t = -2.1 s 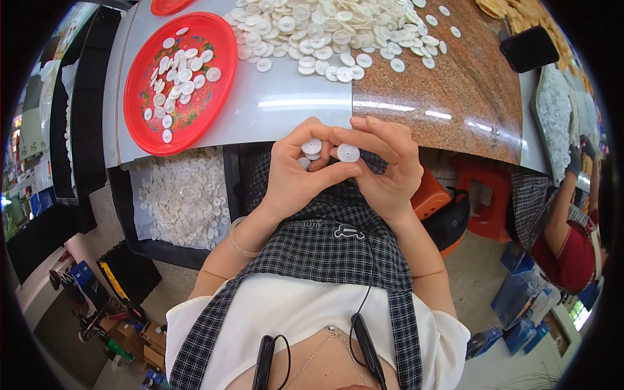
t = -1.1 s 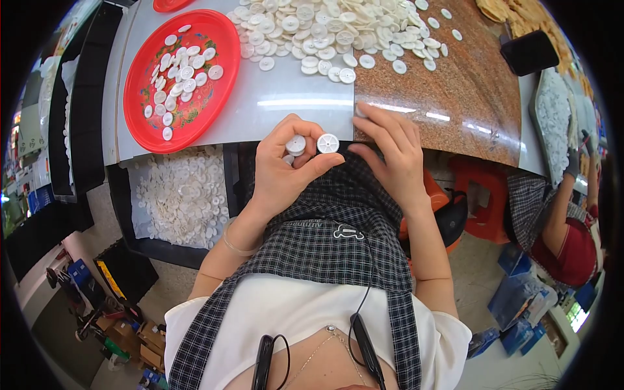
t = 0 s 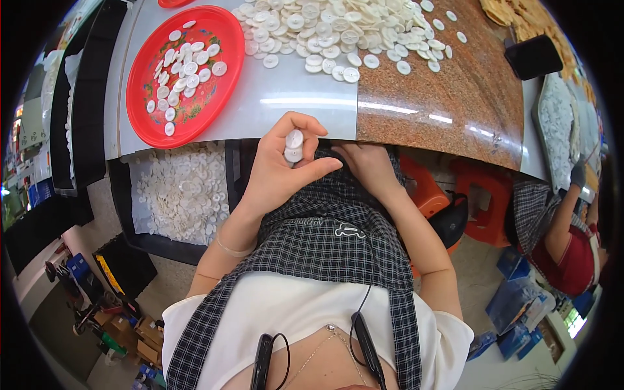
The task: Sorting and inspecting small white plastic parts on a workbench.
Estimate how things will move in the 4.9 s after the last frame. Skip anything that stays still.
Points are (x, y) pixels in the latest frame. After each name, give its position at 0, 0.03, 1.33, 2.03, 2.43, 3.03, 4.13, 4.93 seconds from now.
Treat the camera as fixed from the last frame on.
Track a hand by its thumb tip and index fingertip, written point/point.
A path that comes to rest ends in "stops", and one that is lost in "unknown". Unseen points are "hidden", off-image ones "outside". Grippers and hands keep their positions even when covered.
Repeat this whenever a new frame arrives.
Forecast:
bunch of white plastic discs: (293, 146) (294, 147) (301, 158) (302, 146) (299, 150) (309, 145) (307, 153) (311, 150)
white plastic disc: (351, 75) (351, 75) (364, 101) (329, 138) (328, 144) hidden hidden hidden
white plastic disc: (339, 73) (339, 73) (339, 73) (339, 73) (347, 97) (356, 129) (318, 124) hidden
white plastic disc: hidden hidden hidden hidden hidden hidden (364, 81) (366, 143)
left hand: (333, 166)/(322, 131) (335, 166)/(324, 132) (341, 175)/(342, 145) (340, 156)/(328, 135) (345, 165)/(326, 140) (334, 156)/(320, 131) (314, 134)/(327, 115) (331, 138)/(348, 128)
right hand: (342, 149)/(340, 139) (342, 155)/(340, 146) (372, 114)/(365, 106) (354, 129)/(366, 98) (351, 111)/(346, 97) (361, 131)/(371, 110) (370, 106)/(366, 88) (367, 147)/(384, 133)

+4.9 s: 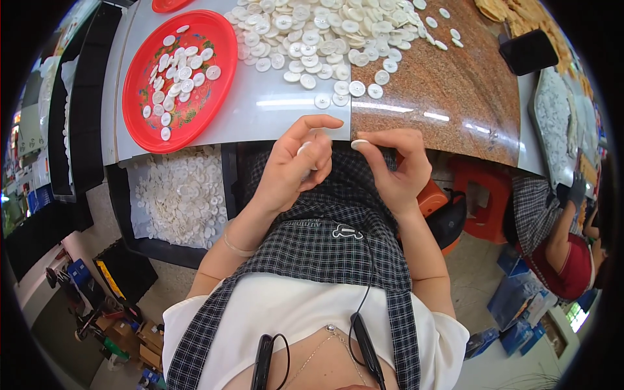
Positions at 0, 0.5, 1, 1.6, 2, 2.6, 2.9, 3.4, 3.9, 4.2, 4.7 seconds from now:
bunch of white plastic discs: (305, 151) (309, 156) (305, 150) (307, 176) (303, 176) (255, 142) (289, 154) (285, 156) (285, 151) (299, 147) (297, 148)
white plastic disc: (360, 143) (335, 147) (310, 143) hidden hidden hidden hidden hidden hidden hidden hidden
white plastic disc: (357, 89) (357, 89) (354, 104) (327, 146) (321, 142) hidden hidden hidden hidden hidden hidden
white plastic disc: (340, 98) (340, 98) (340, 98) (340, 98) (344, 115) (332, 131) (311, 139) (310, 144) (303, 136) (304, 134) hidden
white plastic disc: (323, 100) (323, 100) (323, 100) (323, 100) (323, 100) (323, 100) (323, 100) (327, 109) (332, 135) (331, 139) (321, 142)
left hand: (325, 139)/(341, 128) (342, 161)/(340, 134) (324, 150)/(331, 134) (309, 139)/(348, 150) (305, 138)/(341, 144) (267, 130)/(278, 113) (318, 148)/(321, 116) (315, 156)/(320, 126) (309, 147)/(313, 124) (329, 154)/(324, 125) (327, 157)/(325, 130)
right hand: (361, 147)/(378, 133) (364, 125)/(372, 114) (349, 120)/(364, 95) (347, 131)/(350, 100) (347, 141)/(350, 125) (338, 133)/(348, 114) (325, 135)/(336, 113) (331, 143)/(328, 122) (336, 145)/(344, 131) (341, 139)/(361, 109) (347, 118)/(346, 95)

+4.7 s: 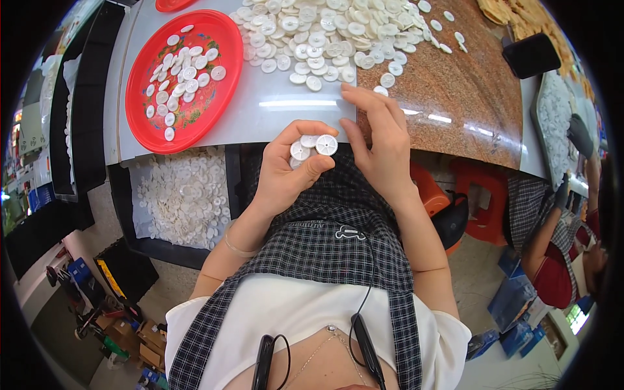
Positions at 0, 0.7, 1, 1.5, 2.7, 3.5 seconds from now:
bunch of white plastic discs: (301, 151) (298, 151) (296, 150) (286, 150) (304, 173) (299, 148)
white plastic disc: (327, 145) (304, 140) hidden hidden hidden hidden
white plastic disc: (348, 94) (338, 142) (330, 142) (317, 142) hidden hidden
white plastic disc: (314, 83) (314, 83) (314, 83) (291, 89) (283, 110) (283, 110)
white plastic disc: hidden hidden hidden hidden (329, 149) (303, 142)
white plastic disc: hidden hidden hidden hidden (325, 96) (337, 136)
left hand: (332, 160)/(330, 133) (340, 162)/(327, 139) (335, 157)/(329, 130) (318, 155)/(318, 126) (311, 147)/(347, 149) (319, 146)/(326, 139)
right hand: (351, 121)/(351, 98) (346, 136)/(361, 108) (354, 125)/(368, 101) (314, 101)/(311, 88) (334, 161)/(367, 96) (347, 130)/(353, 114)

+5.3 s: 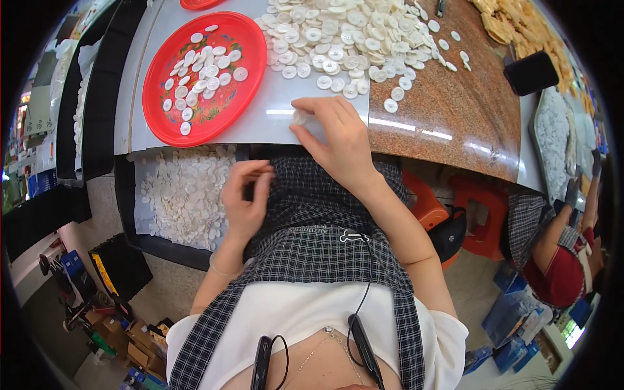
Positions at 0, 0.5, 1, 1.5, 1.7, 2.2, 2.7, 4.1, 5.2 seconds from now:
white plastic disc: (299, 117) (311, 148) (315, 140) (326, 144) (328, 147) (335, 155) hidden hidden hidden
white plastic disc: hidden hidden (377, 111) (363, 148) (349, 159) (337, 148) (308, 127) (234, 82) (234, 82)
white plastic disc: hidden hidden hidden (378, 112) (378, 112) (372, 130) (368, 141) (338, 140) (315, 142)
white plastic disc: hidden hidden (367, 105) (367, 105) (367, 105) (367, 105) (367, 105) (366, 136) (340, 141)
white plastic disc: hidden hidden (363, 93) (363, 93) (363, 93) (363, 93) (363, 93) (360, 128) hidden
left hand: (259, 176)/(255, 159) (292, 137)/(329, 139) (296, 129)/(333, 132) (327, 138)/(340, 137) (336, 143)/(353, 145) (319, 130)/(352, 136) (284, 113)/(318, 112) (346, 159)/(346, 129) (342, 156)/(342, 129)
right hand: (297, 128)/(300, 105) (345, 119)/(348, 95) (365, 132)/(364, 126) (367, 148)/(376, 136) (363, 148)/(375, 129) (375, 149)/(379, 138) (371, 147)/(376, 137) (362, 157)/(365, 148) (358, 158)/(357, 148)

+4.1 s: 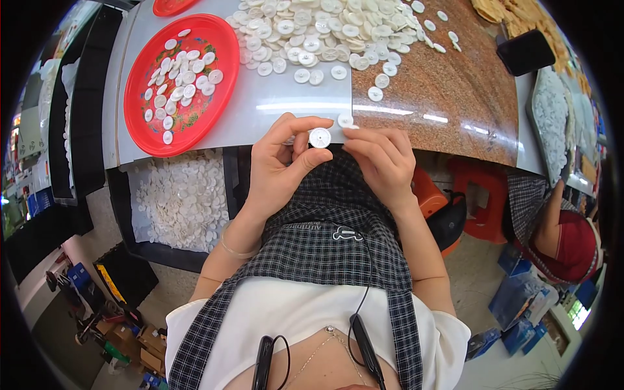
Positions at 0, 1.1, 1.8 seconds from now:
white plastic disc: (320, 137) (295, 143) (285, 145)
white plastic disc: (352, 128) (323, 138) hidden
white plastic disc: (345, 120) hidden (328, 139)
left hand: (331, 156)/(328, 124) (326, 153)/(324, 124) (319, 150)/(311, 113)
right hand: (350, 150)/(352, 141) (346, 151)/(343, 142) (340, 137)/(352, 117)

